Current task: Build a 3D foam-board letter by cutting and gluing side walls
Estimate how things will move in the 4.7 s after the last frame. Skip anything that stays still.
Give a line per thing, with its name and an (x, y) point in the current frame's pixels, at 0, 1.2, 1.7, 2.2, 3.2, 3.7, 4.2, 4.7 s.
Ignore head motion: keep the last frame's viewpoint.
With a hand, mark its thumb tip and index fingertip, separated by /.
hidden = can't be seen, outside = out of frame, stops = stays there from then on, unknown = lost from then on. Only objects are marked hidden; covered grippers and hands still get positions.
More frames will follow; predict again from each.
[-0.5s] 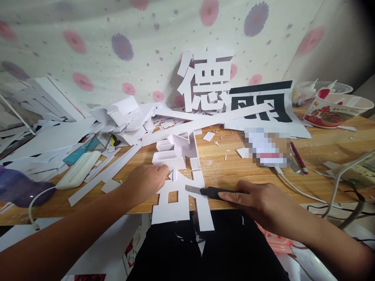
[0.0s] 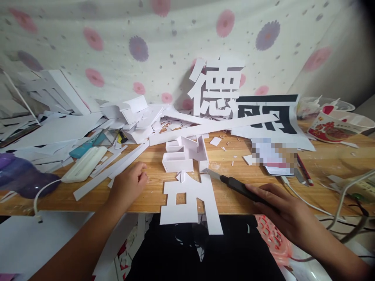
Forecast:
black utility knife: (240, 187) (259, 183) stops
white foam letter with partial side walls: (187, 180) (180, 173) (167, 180) (162, 183) stops
small white foam rectangle: (111, 183) (111, 183) (111, 183) (120, 188) (184, 176) (180, 180) stops
left hand: (144, 174)/(146, 172) (154, 179)/(150, 186) (161, 189)/(156, 193) (122, 191)/(120, 185) (173, 172)/(179, 173) (167, 176)/(177, 174) (164, 180)/(177, 177) (162, 181)/(176, 177)

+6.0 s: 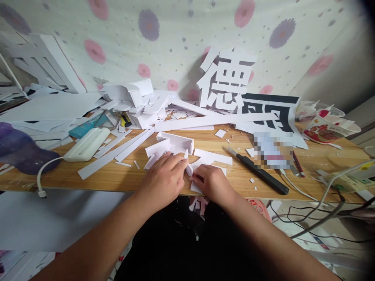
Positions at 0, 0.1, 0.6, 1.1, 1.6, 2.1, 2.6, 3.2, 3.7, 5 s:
black utility knife: (260, 172) (260, 172) (246, 164) (271, 173) (246, 148) (222, 142) (219, 139) (231, 123) (287, 140) (302, 213)
small white foam rectangle: (189, 169) (190, 170) (193, 169) (192, 166) (193, 167) (193, 167) (192, 166) (191, 166) (190, 169) (252, 175)
left hand: (180, 171)/(190, 162) (180, 171)/(190, 162) (190, 171)/(191, 161) (186, 168)/(192, 161) (186, 170)/(191, 161) (187, 170)/(191, 161) (189, 168)/(191, 162) (189, 169)/(191, 162) (183, 169)/(187, 166) (249, 172)/(253, 173)
right hand: (193, 177)/(194, 182) (198, 175)/(198, 177) (247, 168)/(241, 153) (261, 155)/(252, 147) (220, 157)/(221, 159) (205, 159)/(216, 160) (203, 157)/(214, 159) (206, 147)/(219, 148) (247, 144)/(244, 146) (318, 209)/(293, 182)

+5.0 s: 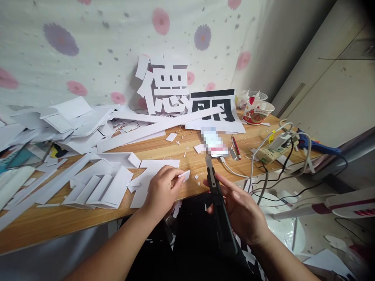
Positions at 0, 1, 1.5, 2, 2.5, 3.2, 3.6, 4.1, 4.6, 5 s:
black utility knife: (217, 203) (210, 198) (205, 208) (201, 206) (201, 208) (210, 222) (215, 225) (207, 206) (204, 207) (195, 162)
small white foam rectangle: (184, 177) (187, 189) (186, 189) (185, 189) (185, 190) (187, 189) (187, 190) (183, 184) (178, 183) (145, 204)
left hand: (181, 175)/(185, 176) (186, 196)/(185, 205) (187, 200)/(189, 202) (186, 202)/(188, 204) (187, 202)/(187, 206) (188, 201)/(189, 205) (188, 201)/(188, 206) (180, 181)/(181, 187) (174, 180)/(175, 183) (148, 203)/(153, 202)
right hand: (227, 195)/(215, 174) (210, 212)/(206, 180) (211, 223)/(200, 193) (209, 222)/(198, 192) (212, 223)/(197, 193) (230, 248)/(205, 209) (230, 253)/(210, 212) (217, 227)/(200, 191) (211, 223)/(201, 192) (198, 172)/(192, 152)

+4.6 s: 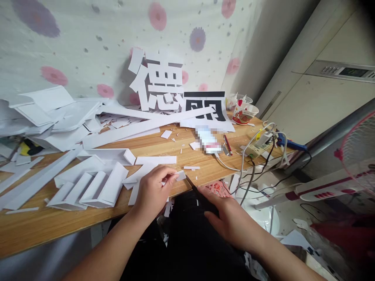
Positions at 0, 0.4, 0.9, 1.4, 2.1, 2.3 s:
black utility knife: (203, 198) (193, 157) (181, 186) (179, 188) (171, 180) (167, 187)
small white foam rectangle: (180, 176) (151, 197) (154, 194) (154, 195) (142, 192) (142, 191)
left hand: (175, 174)/(177, 176) (153, 196)/(160, 193) (147, 198)/(148, 198) (142, 213)/(141, 218) (132, 212)/(133, 213) (130, 214)/(131, 217)
right hand: (210, 212)/(199, 185) (196, 167)/(189, 148) (186, 195)/(183, 194) (184, 192)/(183, 194) (169, 183)/(175, 186) (169, 192)/(172, 194)

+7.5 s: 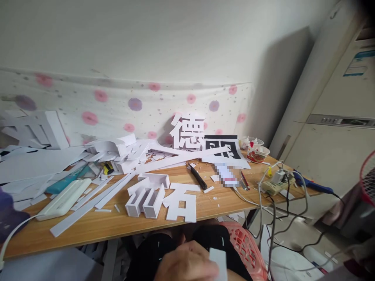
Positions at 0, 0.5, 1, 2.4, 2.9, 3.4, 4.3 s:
small white foam rectangle: hidden (194, 205) (192, 207) hidden hidden (198, 212) (175, 211)
blue hot glue gun: (312, 184) (312, 184) (312, 184) (306, 179) (316, 178) (308, 208) (205, 243)

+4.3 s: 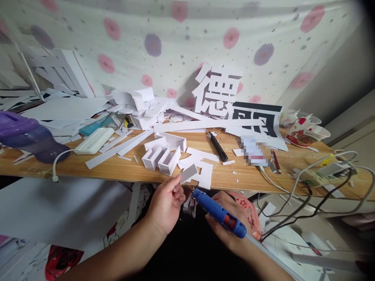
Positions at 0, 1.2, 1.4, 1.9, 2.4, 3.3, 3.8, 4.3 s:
small white foam rectangle: (188, 174) (189, 174) (190, 174) (189, 175) (190, 180) (193, 181) (192, 181) (191, 179)
blue hot glue gun: (218, 212) (217, 213) (220, 212) (230, 208) (244, 203) (247, 200) (246, 204) (247, 207)
left hand: (182, 175)/(174, 185) (181, 178)/(179, 184) (182, 178)/(178, 185) (183, 178)/(178, 185) (185, 178)/(179, 184) (188, 178)/(185, 176) (186, 178)/(182, 178) (185, 177)/(180, 179)
right hand: (209, 215)/(210, 218) (213, 217)/(215, 221) (214, 214)/(215, 218) (220, 207)/(224, 213) (225, 207)/(228, 210) (227, 207)/(233, 212) (227, 210)/(231, 213) (228, 212)/(233, 221)

